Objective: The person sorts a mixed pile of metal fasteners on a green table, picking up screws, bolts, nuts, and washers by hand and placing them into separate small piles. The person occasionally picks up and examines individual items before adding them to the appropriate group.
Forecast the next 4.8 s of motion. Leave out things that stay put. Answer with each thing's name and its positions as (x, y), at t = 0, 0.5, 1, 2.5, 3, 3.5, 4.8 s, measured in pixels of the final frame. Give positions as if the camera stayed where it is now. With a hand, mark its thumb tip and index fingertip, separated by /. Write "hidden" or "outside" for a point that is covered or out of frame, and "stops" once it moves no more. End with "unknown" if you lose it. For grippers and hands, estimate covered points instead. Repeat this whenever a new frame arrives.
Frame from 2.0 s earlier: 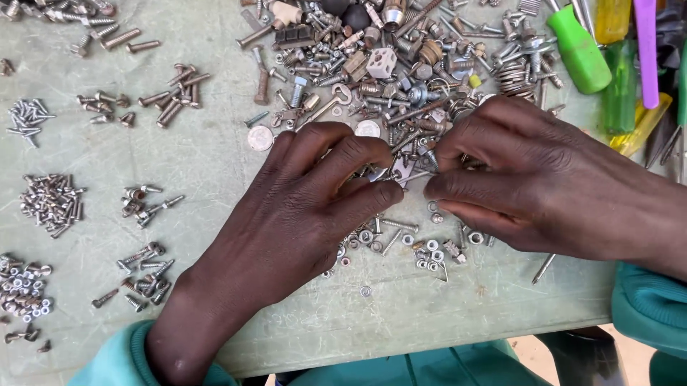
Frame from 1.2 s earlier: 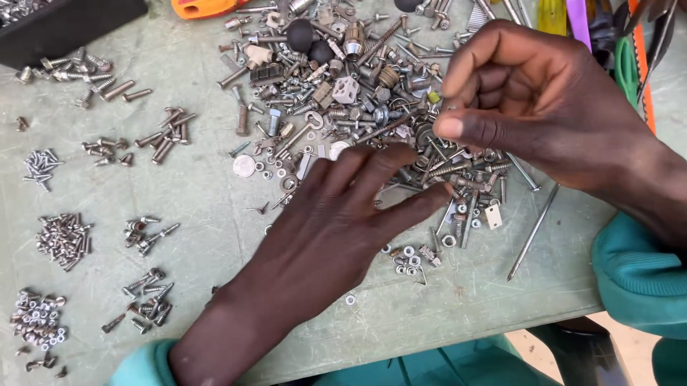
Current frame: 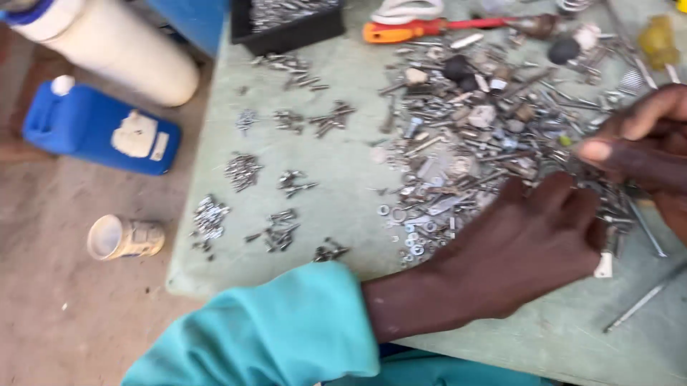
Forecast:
short silver screw: hidden hidden (472, 185) (417, 194) (327, 280) hidden hidden
left hand: (552, 229)/(575, 232) (507, 198)/(495, 184) (486, 196)/(490, 165) (417, 198)/(409, 190) (307, 282)/(318, 279) (306, 287)/(311, 283) (538, 263)/(574, 260)
right hand: (597, 155)/(631, 133) (576, 162)/(590, 143) (561, 192)/(551, 168) (569, 199)/(536, 174) unknown

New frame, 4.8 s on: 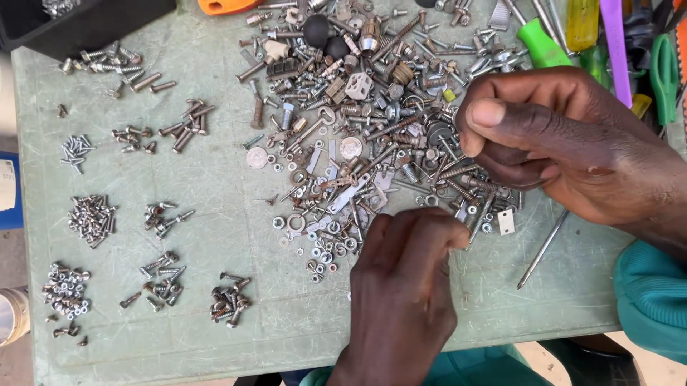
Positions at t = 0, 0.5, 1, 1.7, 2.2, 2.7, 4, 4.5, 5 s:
left hand: (432, 249)/(461, 241) (472, 257)/(469, 232) (263, 233)/(257, 228) (61, 201)/(40, 147) (445, 303)/(437, 258) (375, 260)/(405, 229) (415, 236)/(421, 222) (379, 264)/(363, 253) (211, 303)/(196, 290)
right hand: (479, 116)/(469, 158) (485, 119)/(481, 160) (497, 91)/(490, 107) (488, 92)/(477, 128) (491, 89)/(477, 127) (470, 110)/(461, 149) (463, 109)/(455, 151) unknown

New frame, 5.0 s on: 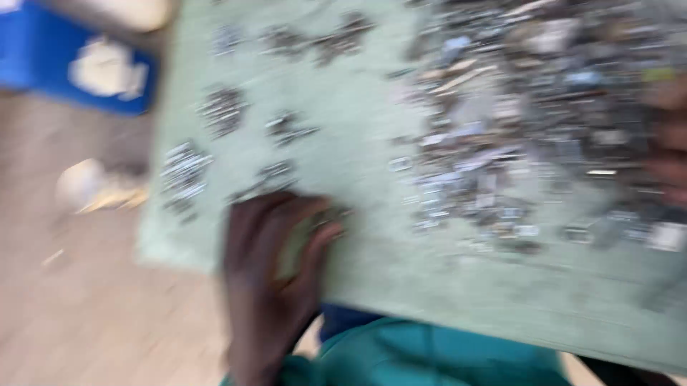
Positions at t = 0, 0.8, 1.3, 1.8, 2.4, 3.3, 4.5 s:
left hand: (331, 221)/(321, 204) (532, 179)/(611, 154) (492, 157)/(558, 139) (447, 124)/(532, 94) (448, 152)/(479, 131) (504, 91)/(510, 74) (431, 93)/(496, 38)

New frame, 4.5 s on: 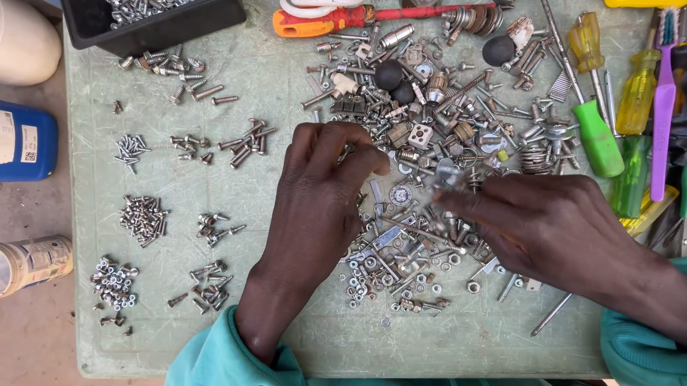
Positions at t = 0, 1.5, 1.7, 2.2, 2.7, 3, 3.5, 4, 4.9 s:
silver round-head bolt: hidden (527, 166) (527, 148) hidden hidden hidden (182, 94) (187, 114) (205, 112)
left hand: (345, 204)/(385, 170) (423, 194)/(416, 180) (421, 204)/(422, 192) (468, 247)/(464, 217) (454, 300)/(430, 278) (414, 304)/(400, 289) (423, 318)/(403, 298) (435, 310)/(411, 299) (436, 311)/(413, 297)
right hand: (482, 211)/(437, 194) (520, 189)/(482, 143) (520, 178)/(497, 152) (488, 218)/(469, 222) (498, 209)/(474, 222) (464, 172)/(421, 166) (189, 101)/(188, 104) (186, 125)/(196, 130) (211, 126)/(209, 123)

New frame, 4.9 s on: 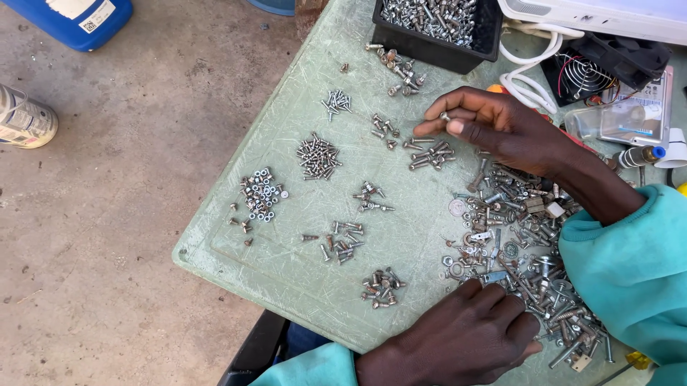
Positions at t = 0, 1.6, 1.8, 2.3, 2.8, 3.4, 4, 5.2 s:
silver round-head bolt: (444, 116) hidden (466, 265) (441, 229) (406, 218) (392, 214) (429, 230) (462, 251)
left hand: (539, 344)/(515, 328) (488, 282)/(492, 268) (462, 263)/(471, 257) (441, 239)/(443, 221) (409, 224)/(409, 212) (390, 215)/(387, 200) (426, 235)/(428, 222) (462, 256)/(460, 247)

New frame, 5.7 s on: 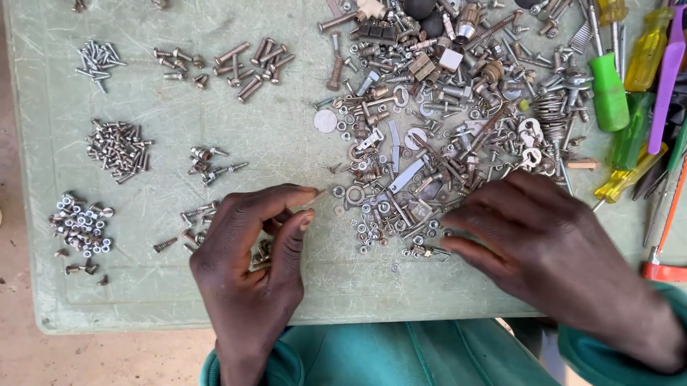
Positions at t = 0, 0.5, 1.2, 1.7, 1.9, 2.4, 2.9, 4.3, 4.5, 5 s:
silver round-head bolt: (313, 197) (410, 224) (464, 230) (473, 243) (455, 233) (445, 239) (450, 251) (458, 269) (450, 272) (443, 274)
small silver hex nut: hidden (470, 220) (478, 218) (487, 231) (470, 224) (456, 231) (459, 245) (452, 265) (447, 269) (438, 271)
left hand: (302, 207)/(307, 197) (392, 224)/(401, 216) (442, 226)/(462, 225) (448, 239)/(469, 236) (428, 228)/(449, 231) (421, 231)/(442, 234) (431, 244)/(451, 248) (423, 259)/(443, 271) (421, 263)/(439, 273) (412, 267)/(426, 276)
right hand: (441, 244)/(448, 223) (468, 232)/(470, 206) (495, 230)/(478, 212) (524, 212)/(475, 233) (565, 249)/(468, 264) (575, 265)/(458, 231) (537, 270)/(465, 244) (462, 267)/(459, 259) (461, 273)/(441, 256) (532, 284)/(471, 309)

